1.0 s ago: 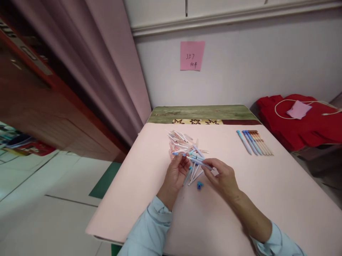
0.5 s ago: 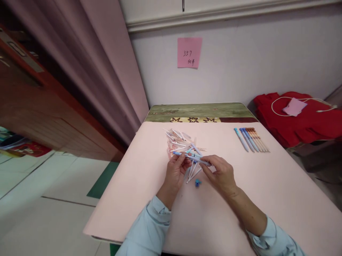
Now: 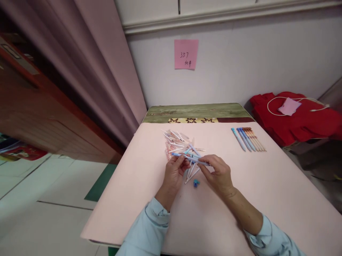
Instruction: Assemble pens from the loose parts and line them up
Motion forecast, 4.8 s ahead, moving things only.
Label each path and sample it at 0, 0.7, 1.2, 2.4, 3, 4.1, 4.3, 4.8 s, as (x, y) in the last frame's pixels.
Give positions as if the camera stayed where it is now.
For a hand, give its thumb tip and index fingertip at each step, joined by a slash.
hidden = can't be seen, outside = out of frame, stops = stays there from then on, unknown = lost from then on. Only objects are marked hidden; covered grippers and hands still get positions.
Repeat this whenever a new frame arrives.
light blue pen barrel with refill: (200, 162) (200, 162) (195, 164) (192, 162) (193, 163) (195, 165) (195, 165) (212, 148)
blue pen upper section: (177, 155) (180, 156) (181, 154) (180, 153) (181, 153) (182, 154) (184, 154) (209, 138)
left hand: (185, 155)/(184, 157) (188, 157)/(187, 158) (189, 157)/(187, 156) (187, 157)/(187, 156) (190, 158)/(189, 157) (190, 159)/(192, 160) (194, 160)/(193, 161) (169, 151)/(167, 150)
right hand: (201, 163)/(200, 162) (201, 163)/(200, 161) (197, 165)/(197, 169) (197, 165)/(197, 173) (196, 166)/(195, 174) (194, 169)/(196, 171) (193, 169)/(194, 168) (213, 152)/(209, 152)

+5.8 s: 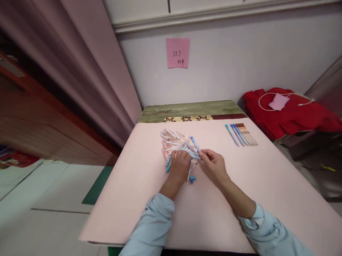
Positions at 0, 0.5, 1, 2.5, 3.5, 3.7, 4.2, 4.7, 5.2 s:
light blue pen barrel with refill: (198, 149) (195, 152) (187, 162) (187, 161) (186, 160) (186, 161) (231, 134) stops
blue pen upper section: (193, 140) (189, 144) (177, 154) (179, 154) (177, 153) (178, 153) (228, 126) stops
small blue pen end cap: (179, 155) (177, 151) (173, 151) (175, 151) (174, 150) (174, 150) (226, 123) stops
left hand: (190, 160)/(192, 161) (181, 153)/(178, 152) (173, 151)/(173, 148) (176, 152)/(173, 149) (171, 150)/(172, 150) (171, 150)/(173, 148) (167, 148)/(168, 147) (169, 148)/(170, 148) (170, 149)/(171, 148)
right hand: (200, 153)/(198, 154) (197, 156)/(195, 157) (191, 165)/(191, 167) (190, 165)/(191, 164) (191, 163)/(191, 163) (191, 164)/(191, 164) (233, 137)/(234, 139) (238, 135)/(237, 136) (236, 135)/(237, 135)

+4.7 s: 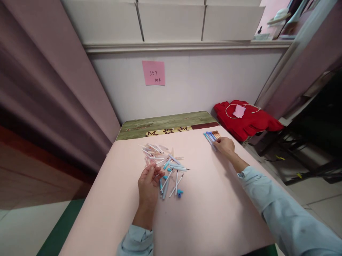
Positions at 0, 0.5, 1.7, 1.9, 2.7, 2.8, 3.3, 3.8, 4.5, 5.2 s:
left hand: (154, 166)/(155, 165) (156, 167)/(156, 166) (151, 204)/(152, 200) (152, 203)/(152, 200) (151, 205)/(152, 202) (152, 205)/(152, 202) (150, 191)/(150, 187) (150, 175)/(150, 173) (160, 172)/(160, 170) (155, 176)/(155, 175)
right hand: (215, 143)/(216, 143) (214, 143)/(215, 143) (195, 182)/(193, 185) (195, 182)/(193, 184) (195, 183)/(194, 185) (195, 183)/(194, 185) (191, 173)/(191, 174) (191, 158)/(190, 159) (178, 163)/(179, 164) (187, 163)/(186, 163)

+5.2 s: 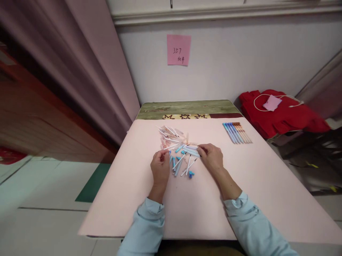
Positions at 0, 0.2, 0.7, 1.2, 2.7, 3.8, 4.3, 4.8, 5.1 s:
white ink refill: (178, 161) (178, 161) (178, 161) (179, 161) (174, 152) (177, 156) (179, 158) (195, 138) (200, 141)
pale blue pen barrel: hidden hidden (189, 151) (191, 151) (192, 150) (194, 156) (189, 159) (199, 144) (206, 145)
left hand: (168, 153)/(168, 153) (168, 153)/(169, 153) (171, 154)/(171, 155) (179, 162)/(178, 162) (171, 153)/(170, 154) (165, 153)/(165, 152) (174, 155)/(173, 152) (162, 155)/(163, 157) (164, 156)/(165, 158)
right hand: (200, 148)/(199, 148) (202, 147)/(200, 148) (195, 154)/(195, 155) (198, 151)/(199, 152) (198, 150)/(196, 151) (190, 157)/(189, 157) (187, 161)/(186, 158) (201, 148)/(201, 146) (211, 149)/(210, 150)

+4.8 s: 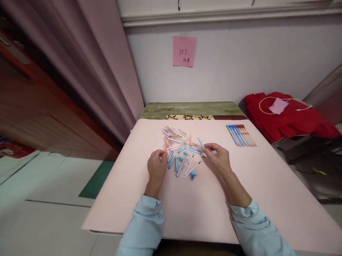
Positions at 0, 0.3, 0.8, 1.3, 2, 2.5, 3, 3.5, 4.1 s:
white ink refill: (199, 139) (203, 142) (205, 143) (206, 142) (205, 141) (205, 146) (205, 148) (206, 151) (187, 177)
pale blue pen barrel: (203, 145) (209, 146) (210, 148) (211, 146) (213, 145) (212, 150) (201, 156) (215, 149) (195, 168)
blue and white pen upper section: (170, 156) (170, 156) (172, 154) (173, 157) (164, 146) (169, 147) (173, 153) (168, 149) (168, 149)
left hand: (165, 154)/(166, 156) (167, 155)/(168, 158) (171, 158)/(171, 159) (172, 159)/(171, 161) (166, 150)/(166, 151) (172, 152)/(170, 151) (172, 157)/(171, 157) (170, 153)/(169, 152) (170, 153)/(169, 153)
right hand: (204, 149)/(204, 147) (215, 150)/(214, 151) (217, 153)/(215, 152) (217, 144)/(216, 146) (218, 149)/(218, 148) (218, 154)/(218, 154) (202, 156)/(200, 155) (221, 143)/(217, 146) (204, 151)/(202, 150)

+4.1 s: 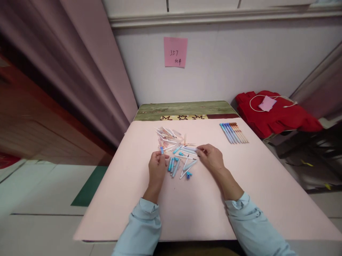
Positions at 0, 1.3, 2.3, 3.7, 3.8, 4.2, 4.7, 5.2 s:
white ink refill: (182, 175) (182, 175) (182, 175) (182, 175) (182, 175) (182, 175) (182, 175) (185, 182)
pale blue pen barrel: (190, 166) (190, 166) (190, 166) (190, 166) (190, 166) (190, 166) (190, 166) (192, 173)
blue and white pen upper section: (162, 151) (161, 151) (151, 149) (155, 151) (155, 151) (153, 150) (151, 151) (155, 154)
lavender pen barrel: (191, 149) (198, 141) (198, 150) stops
left hand: (165, 155)/(164, 155) (163, 155)/(162, 154) (155, 152)/(153, 152) (157, 152)/(156, 153) (157, 152)/(156, 152) (155, 152)/(154, 152) (154, 152)/(152, 154) (156, 157)/(156, 156)
right hand: (199, 151)/(197, 150) (203, 147)/(203, 146) (206, 152)/(205, 151) (201, 159)/(200, 161) (201, 161)/(201, 161) (197, 163)/(195, 162) (198, 167)/(194, 165) (199, 168)/(194, 166)

